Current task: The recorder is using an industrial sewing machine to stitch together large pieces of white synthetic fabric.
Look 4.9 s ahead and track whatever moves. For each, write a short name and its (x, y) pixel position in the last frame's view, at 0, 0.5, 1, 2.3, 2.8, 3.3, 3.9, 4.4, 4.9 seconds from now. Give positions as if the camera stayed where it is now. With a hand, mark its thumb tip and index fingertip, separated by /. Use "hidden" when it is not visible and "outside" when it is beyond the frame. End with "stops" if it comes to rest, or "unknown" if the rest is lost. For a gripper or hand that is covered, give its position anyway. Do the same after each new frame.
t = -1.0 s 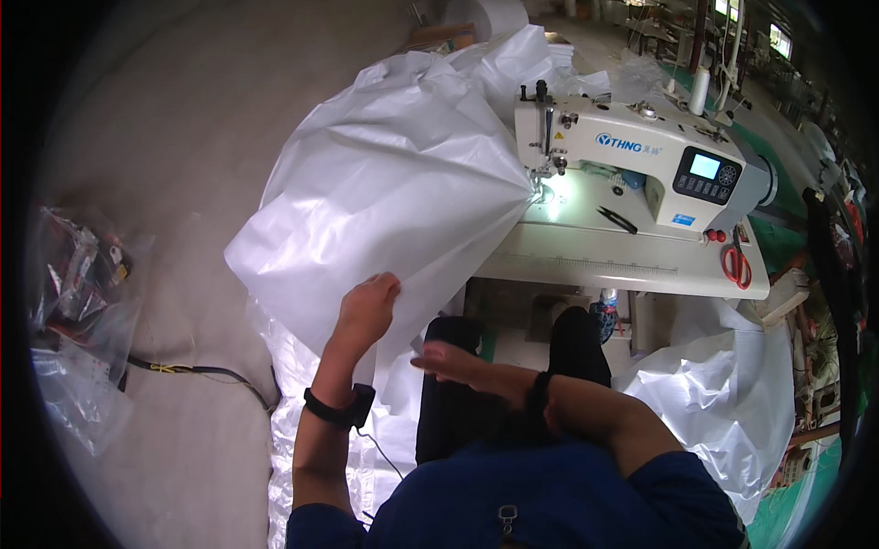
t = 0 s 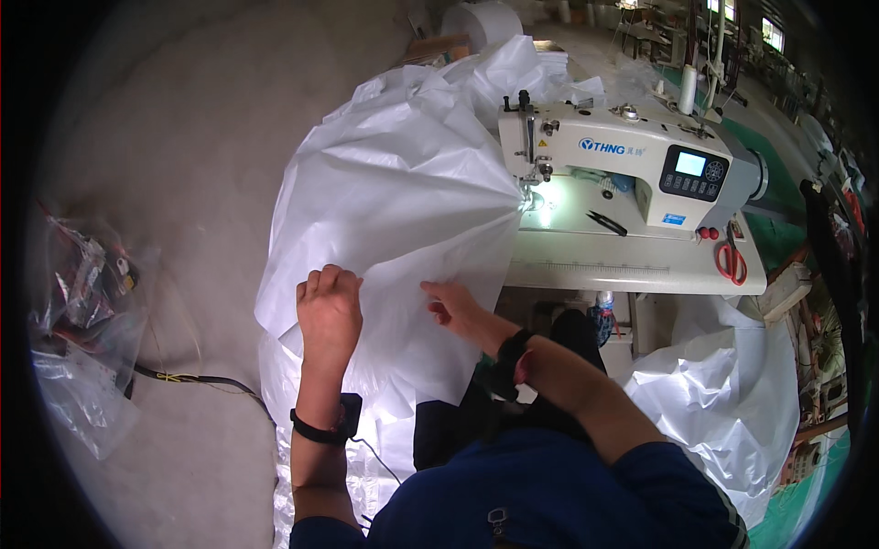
large white synthetic fabric sheet: (389, 247) (381, 239) (378, 240) (398, 231) (390, 252) (390, 273) (388, 266) (401, 261) (400, 263)
left hand: (352, 288)/(349, 287) (360, 284)/(363, 267) (475, 332)/(472, 315) (402, 305)/(398, 295) (335, 399)/(329, 391) (349, 480)/(339, 472) (361, 274)/(360, 255) (430, 353)/(423, 352) (400, 320)/(386, 302)
right hand: (425, 288)/(429, 296) (462, 256)/(459, 258) (347, 449)/(295, 402) (501, 374)/(505, 361) (453, 420)/(440, 408) (473, 390)/(466, 382) (486, 422)/(479, 414) (505, 381)/(514, 385) (459, 416)/(460, 423)

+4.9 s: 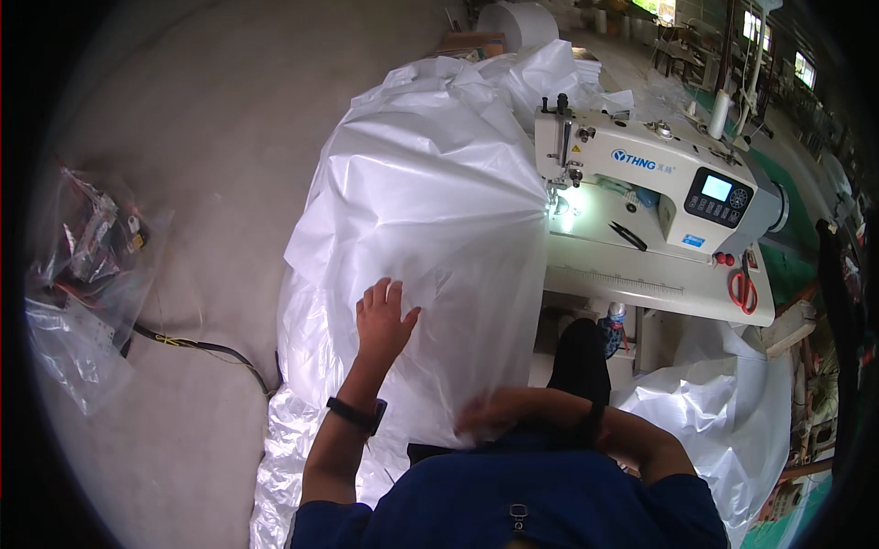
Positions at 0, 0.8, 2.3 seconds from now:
large white synthetic fabric sheet: (419, 250) (435, 264) (418, 284)
left hand: (411, 307)/(399, 287) (454, 381)/(445, 380) (471, 406)/(471, 388)
right hand: (462, 411)/(461, 418) (457, 423)/(460, 428) (486, 412)/(476, 401)

